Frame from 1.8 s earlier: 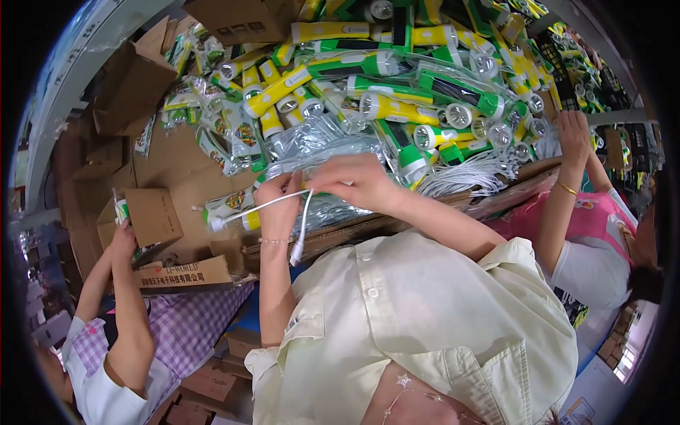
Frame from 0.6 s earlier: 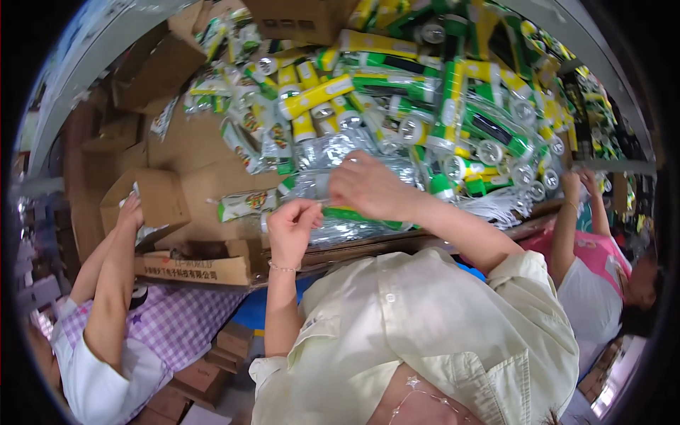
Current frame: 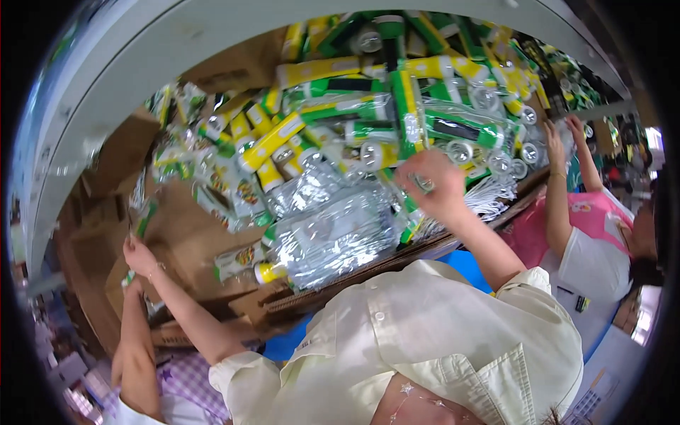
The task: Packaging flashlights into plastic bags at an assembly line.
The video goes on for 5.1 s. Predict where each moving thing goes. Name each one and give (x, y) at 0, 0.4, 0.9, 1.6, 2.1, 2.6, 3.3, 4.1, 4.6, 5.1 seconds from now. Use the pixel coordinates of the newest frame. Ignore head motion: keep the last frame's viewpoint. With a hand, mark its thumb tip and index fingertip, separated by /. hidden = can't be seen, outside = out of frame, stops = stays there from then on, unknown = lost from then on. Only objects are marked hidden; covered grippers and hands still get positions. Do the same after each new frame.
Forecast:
bagged green and yellow flashlight: (409, 112) (409, 112) (405, 128) (181, 227) (202, 209) (202, 209) (202, 209) hidden hidden hidden
bagged green solar flashlight: (459, 127) (459, 127) (460, 109) (165, 177) (199, 153) (199, 153) (199, 153) hidden hidden hidden
flashlight in printed bag: (345, 108) (345, 108) (345, 108) (345, 108) (345, 108) (345, 108) (493, 153) (161, 217) (170, 220) (170, 232)
bagged green and yellow flashlight: hidden hidden hidden hidden hidden (454, 122) (473, 111) (188, 211) (199, 202) hidden
left hand: (134, 228)/(131, 231) (390, 146)/(358, 98) (411, 128)/(380, 99) (177, 211)/(162, 206) (251, 143)/(243, 130) (408, 149)/(415, 123) (466, 126)/(467, 120) (138, 212)/(138, 215) (159, 190)/(146, 184) (221, 215)/(208, 189)
right hand: (404, 179)/(407, 170) (472, 144)/(471, 100) (475, 126)/(479, 96) (177, 213)/(181, 168) (480, 152)/(501, 132) (499, 98)/(500, 85) (501, 95)/(500, 87) (193, 177)/(187, 169) (203, 181)/(190, 163) (335, 200)/(326, 183)

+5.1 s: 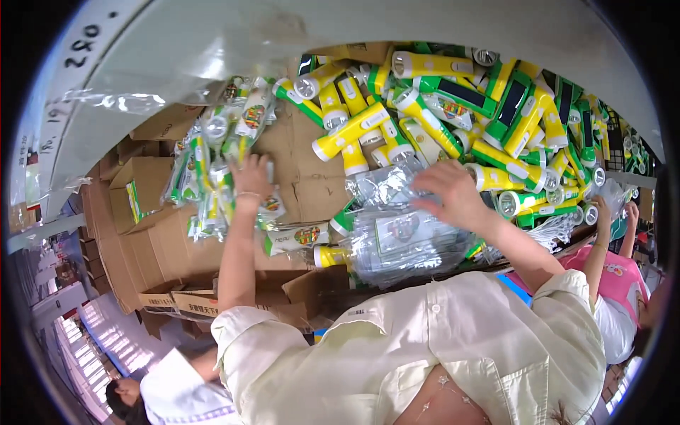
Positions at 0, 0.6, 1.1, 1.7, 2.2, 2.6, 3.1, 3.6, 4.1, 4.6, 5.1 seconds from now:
flashlight in printed bag: (218, 197) (206, 214) (206, 214) (206, 214) hidden hidden hidden hidden hidden hidden hidden
green and yellow flashlight: hidden hidden hidden (478, 132) (478, 132) (478, 132) (478, 132) (478, 132) (478, 132) (478, 132) (461, 129)
clear plastic bag: (404, 228) (404, 228) (397, 230) (436, 237) (439, 247) (463, 256) (453, 253) (447, 245) (442, 238) (435, 235) (414, 241)
left hand: (276, 185)/(266, 155) (384, 217)/(373, 202) (341, 193)/(325, 187) (351, 241)/(371, 226) (391, 260)/(408, 246) (449, 260)/(448, 253) (446, 260)/(444, 257) (444, 254)/(441, 250) (439, 254)/(439, 252) (410, 245)/(409, 237) (367, 237)/(361, 234)
right hand: (420, 202)/(417, 182) (417, 216)/(420, 198) (416, 211)/(419, 197) (484, 158)/(433, 170) (466, 233)/(459, 222) (474, 252)/(468, 246) (462, 259)/(460, 256) (462, 256)/(460, 254) (461, 249)/(458, 247) (459, 250)/(460, 246) (467, 143)/(463, 123)

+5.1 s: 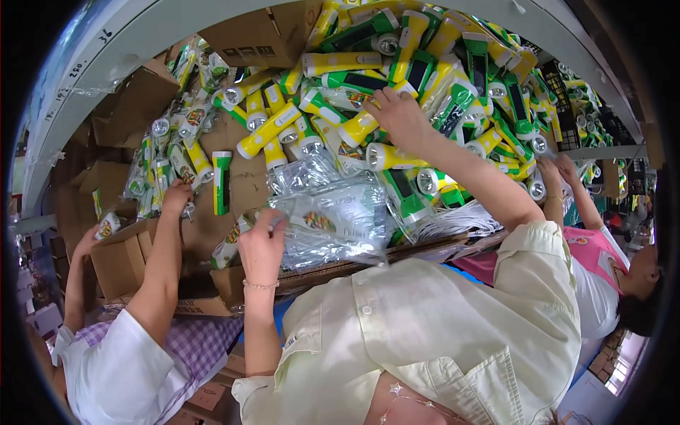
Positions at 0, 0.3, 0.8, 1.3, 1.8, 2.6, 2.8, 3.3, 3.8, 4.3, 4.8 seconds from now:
green and yellow flashlight: (370, 117) (374, 88) (341, 238) (344, 217) (344, 223) (336, 222) (342, 225) (331, 229) (219, 180) (207, 163) (207, 163)
clear plastic bag: (324, 223) (331, 235) (330, 209) (337, 203) (338, 214) (331, 211) (332, 214) (321, 218) (212, 180) (205, 163) (205, 163)
white charging cable: hidden hidden hidden hidden (452, 213) (333, 203) (327, 210) hidden hidden hidden hidden
left hand: (281, 222)/(275, 220) (284, 225)/(282, 222) (308, 226)/(307, 214) (298, 225)/(293, 214) (294, 217)/(288, 215) (299, 217)/(296, 216) (308, 228)/(311, 221) (307, 228)/(304, 226) (155, 187)/(157, 189) (275, 176)/(276, 162) (320, 210)/(319, 205)
right hand: (378, 130)/(371, 111) (373, 120)/(374, 96) (353, 237)/(332, 220) (348, 231)/(347, 224) (464, 209)/(462, 207) (365, 214)/(360, 208) (363, 214)/(365, 213) (314, 230)/(319, 220) (346, 185)/(347, 170) (328, 193)/(327, 189) (332, 209)/(331, 206)

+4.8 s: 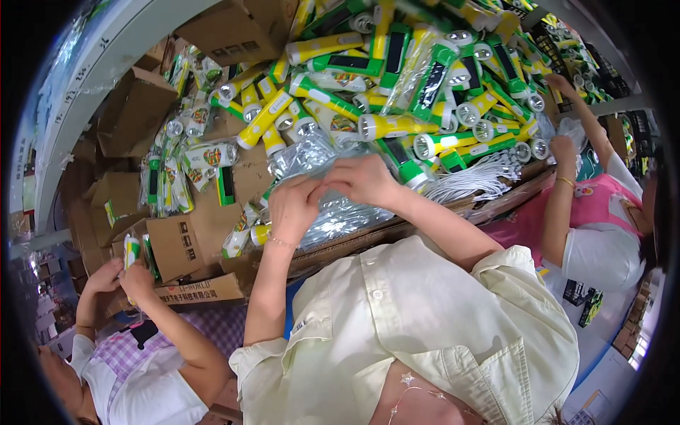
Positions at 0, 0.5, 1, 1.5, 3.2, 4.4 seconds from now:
green and yellow flashlight: hidden (356, 69) (356, 69) (354, 79) (356, 201) (347, 201)
clear plastic bag: (324, 189) (323, 214) (321, 198) (331, 204) (348, 195) (331, 202)
white charging cable: hidden hidden hidden hidden (459, 155) (312, 218)
left hand: (319, 187)/(319, 183) (313, 209)/(308, 204) (304, 208)/(297, 205) (290, 206)/(282, 212) (310, 199)/(306, 197) (298, 215)/(302, 215)
right hand: (331, 185)/(330, 181) (332, 204)/(326, 202) (347, 211)/(335, 204) (361, 77)/(357, 60) (474, 148)/(471, 145) (308, 212)/(308, 204)

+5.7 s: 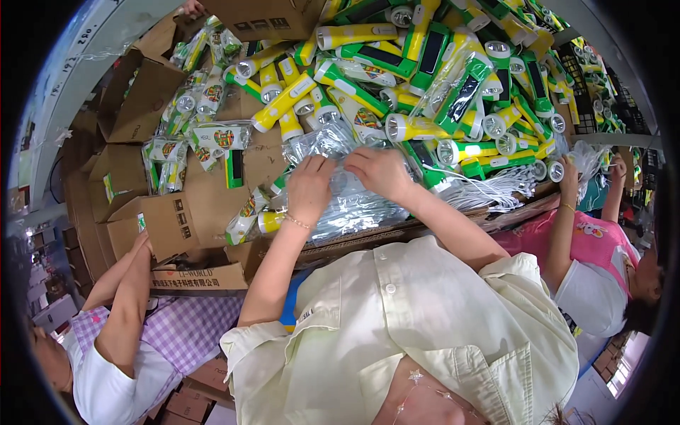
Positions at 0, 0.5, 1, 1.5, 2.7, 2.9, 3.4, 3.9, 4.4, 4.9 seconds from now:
green and yellow flashlight: hidden (401, 91) (401, 91) (401, 91) (397, 96) (392, 84) (389, 151) (388, 161) (428, 95) (352, 185)
clear plastic bag: (345, 186) (361, 194) (356, 214) (345, 208) (350, 206) (351, 202) (349, 209) (351, 210) (348, 189) (337, 201)
left hand: (327, 176)/(332, 162) (367, 200)/(359, 180) (334, 223)/(329, 217) (291, 212)/(280, 209) (304, 216)/(297, 219) (301, 211)/(296, 221) (308, 218)/(304, 230) (308, 219)/(304, 231) (301, 188)/(295, 199) (308, 192)/(313, 199)
right hand: (351, 169)/(352, 166) (375, 189)/(374, 184) (396, 210)/(383, 206) (408, 183)/(407, 172) (413, 104)/(389, 88) (406, 100)/(387, 74) (387, 126)/(372, 147) (379, 147)/(368, 145) (409, 116)/(421, 70) (344, 204)/(327, 166)

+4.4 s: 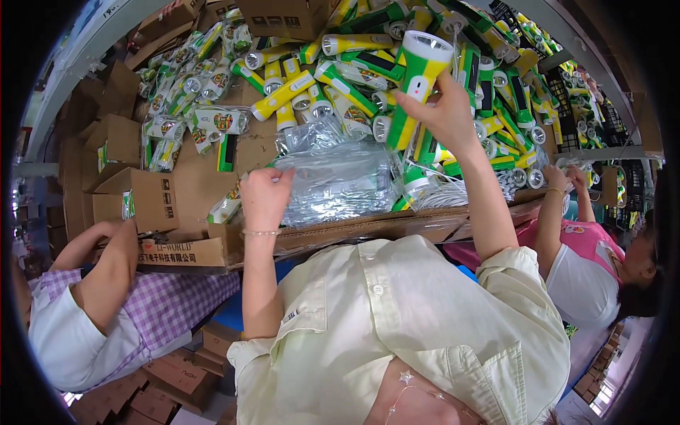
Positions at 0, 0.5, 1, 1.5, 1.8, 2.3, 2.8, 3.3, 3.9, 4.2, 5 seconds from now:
green and yellow flashlight: (416, 90) (340, 161) (352, 167) (338, 179) (342, 177) (325, 181) (350, 177) (294, 178) (160, 130) stops
clear plastic bag: (335, 175) (323, 186) (350, 151) (337, 170) (338, 171) (317, 176) (318, 179) (284, 177) (157, 130) stops
white charging cable: hidden hidden (438, 175) (425, 175) (465, 152) (296, 175) (291, 187) hidden hidden hidden hidden
left hand: (290, 169)/(283, 181) (297, 175)/(300, 184) (289, 179)/(288, 175) (289, 174)/(288, 177) (296, 171)/(293, 175) (297, 175)/(298, 176) (290, 188)/(294, 181) (227, 178)/(229, 181) (209, 145)/(200, 135) (311, 183)/(303, 166) (323, 171)/(320, 167)
right hand: (397, 104)/(411, 67) (331, 179)/(319, 141) (326, 189)/(311, 166) (447, 190)/(450, 184) (476, 151)/(476, 145) (338, 174)/(335, 171) (299, 178)/(302, 171) (323, 163)/(326, 156) (338, 179)/(333, 162) (335, 173)/(336, 158) (338, 165)/(339, 161)

